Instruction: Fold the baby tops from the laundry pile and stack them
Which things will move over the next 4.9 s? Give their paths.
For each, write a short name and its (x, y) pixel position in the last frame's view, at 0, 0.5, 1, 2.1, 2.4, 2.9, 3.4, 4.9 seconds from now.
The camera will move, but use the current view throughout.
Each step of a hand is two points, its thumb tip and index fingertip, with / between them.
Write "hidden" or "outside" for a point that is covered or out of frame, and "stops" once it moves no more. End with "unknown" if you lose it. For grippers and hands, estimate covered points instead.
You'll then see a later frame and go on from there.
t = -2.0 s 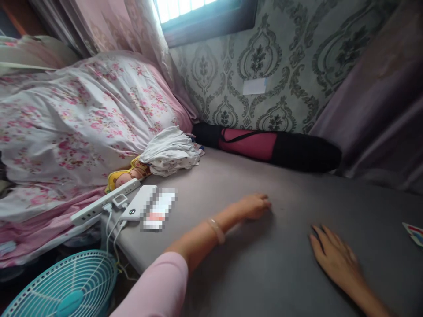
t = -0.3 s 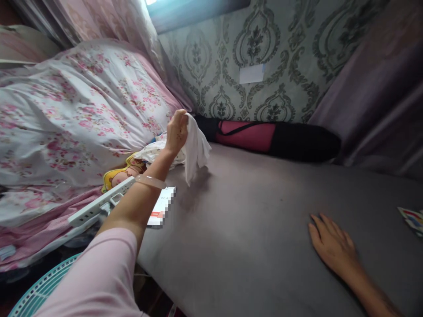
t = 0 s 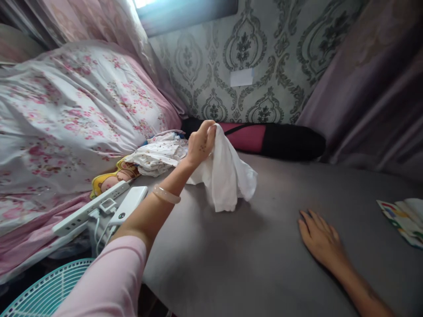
white baby top with bear print: (225, 172) (248, 190) (254, 194) (285, 233) (291, 231) (284, 224) (281, 212) (288, 192)
left hand: (215, 127)/(216, 127) (268, 151)/(258, 166) (259, 178)/(263, 171) (281, 204)/(287, 203) (288, 201)/(286, 201) (281, 193)/(266, 203) (257, 186)/(256, 188) (269, 154)/(260, 153)
right hand: (302, 223)/(301, 214) (287, 201)/(282, 196) (275, 190)/(268, 191) (313, 211)/(305, 205) (290, 204)/(285, 198) (286, 197)/(283, 198) (304, 187)/(303, 186) (325, 164)/(319, 163)

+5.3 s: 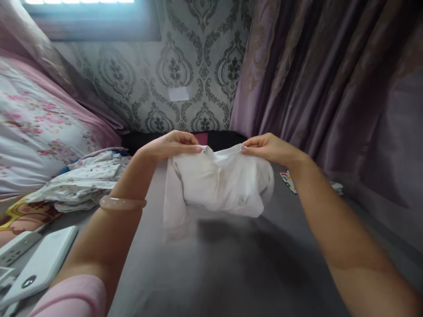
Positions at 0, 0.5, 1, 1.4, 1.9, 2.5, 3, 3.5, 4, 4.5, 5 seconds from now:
white baby top with bear print: (219, 183) (223, 174) (224, 168) (220, 170) (223, 169) (222, 165) (222, 172) (222, 167) (224, 190) (219, 230) (218, 226)
left hand: (201, 148)/(193, 149) (203, 143)/(198, 145) (201, 137)/(199, 140) (204, 139)/(202, 141) (209, 140)/(206, 142) (202, 131)/(199, 133) (204, 140)/(202, 142) (190, 139)/(191, 140) (183, 142)/(184, 139) (200, 183)/(198, 188) (202, 182)/(202, 184)
right hand: (241, 151)/(240, 151) (236, 146)/(236, 147) (237, 142)/(234, 144) (239, 142)/(235, 144) (239, 140)/(237, 142) (240, 131)/(238, 133) (237, 134)/(236, 136) (243, 135)/(244, 133) (272, 146)/(267, 144) (234, 182)/(234, 185) (231, 184)/(231, 185)

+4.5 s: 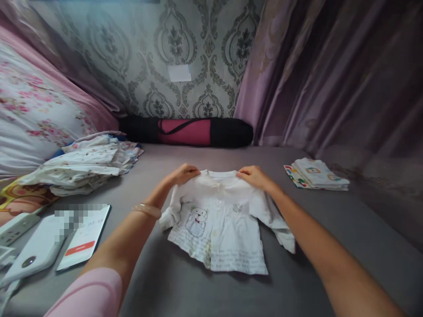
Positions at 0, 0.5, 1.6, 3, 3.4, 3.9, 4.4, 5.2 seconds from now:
white baby top with bear print: (219, 220) (218, 215) (219, 203) (223, 203) stops
left hand: (201, 172)/(199, 177) (203, 171)/(203, 173) (204, 167)/(200, 165) (244, 177)/(242, 172) (246, 177)/(242, 172) (245, 172)/(244, 173) (243, 170)/(242, 170) (243, 169)/(240, 170)
right hand: (237, 173)/(237, 176) (233, 174)/(233, 176) (237, 161)/(237, 170) (297, 186)/(289, 185) (295, 193)/(287, 192) (288, 188)/(294, 183) (293, 186)/(290, 185) (244, 179)/(249, 174)

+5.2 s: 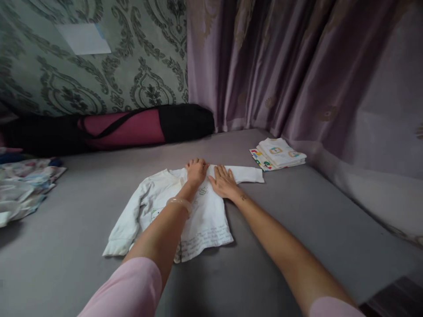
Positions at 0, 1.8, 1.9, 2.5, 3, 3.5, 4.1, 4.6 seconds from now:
white baby top with bear print: (190, 210) (184, 211) (184, 211) (182, 212) (180, 212) (180, 212) (184, 211) (183, 209)
right hand: (210, 177)/(216, 167) (191, 175)/(193, 166) (187, 175)/(192, 165) (159, 181)/(161, 169) (157, 184)/(160, 172) (157, 183)/(160, 171) (155, 178)/(156, 172) (151, 172)/(154, 172)

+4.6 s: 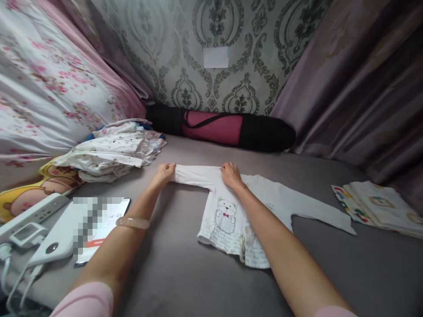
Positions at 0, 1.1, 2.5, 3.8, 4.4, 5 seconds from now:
white baby top with bear print: (242, 215) (243, 217) (240, 217) (248, 215) (249, 215) (250, 220)
left hand: (176, 164)/(176, 170) (176, 170)/(171, 173) (236, 186)/(233, 174) (230, 257)/(247, 251) (253, 262)/(249, 259) (215, 252)/(213, 236)
right hand: (222, 169)/(222, 169) (233, 170)/(233, 171) (251, 186)/(257, 177) (257, 266)/(250, 260) (269, 240)/(263, 239) (279, 250)/(267, 227)

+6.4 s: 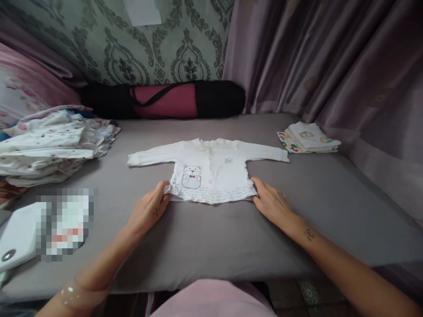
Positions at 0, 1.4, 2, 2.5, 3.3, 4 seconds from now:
left hand: (168, 195)/(170, 187) (198, 180)/(198, 166) (192, 201)/(202, 197) (211, 200)/(210, 199) (216, 150)/(222, 142) (227, 158)/(223, 148)
right hand: (258, 195)/(251, 185) (222, 187)/(219, 172) (217, 212)/(212, 210) (215, 184)/(215, 190) (218, 160)/(217, 150) (212, 190)/(214, 174)

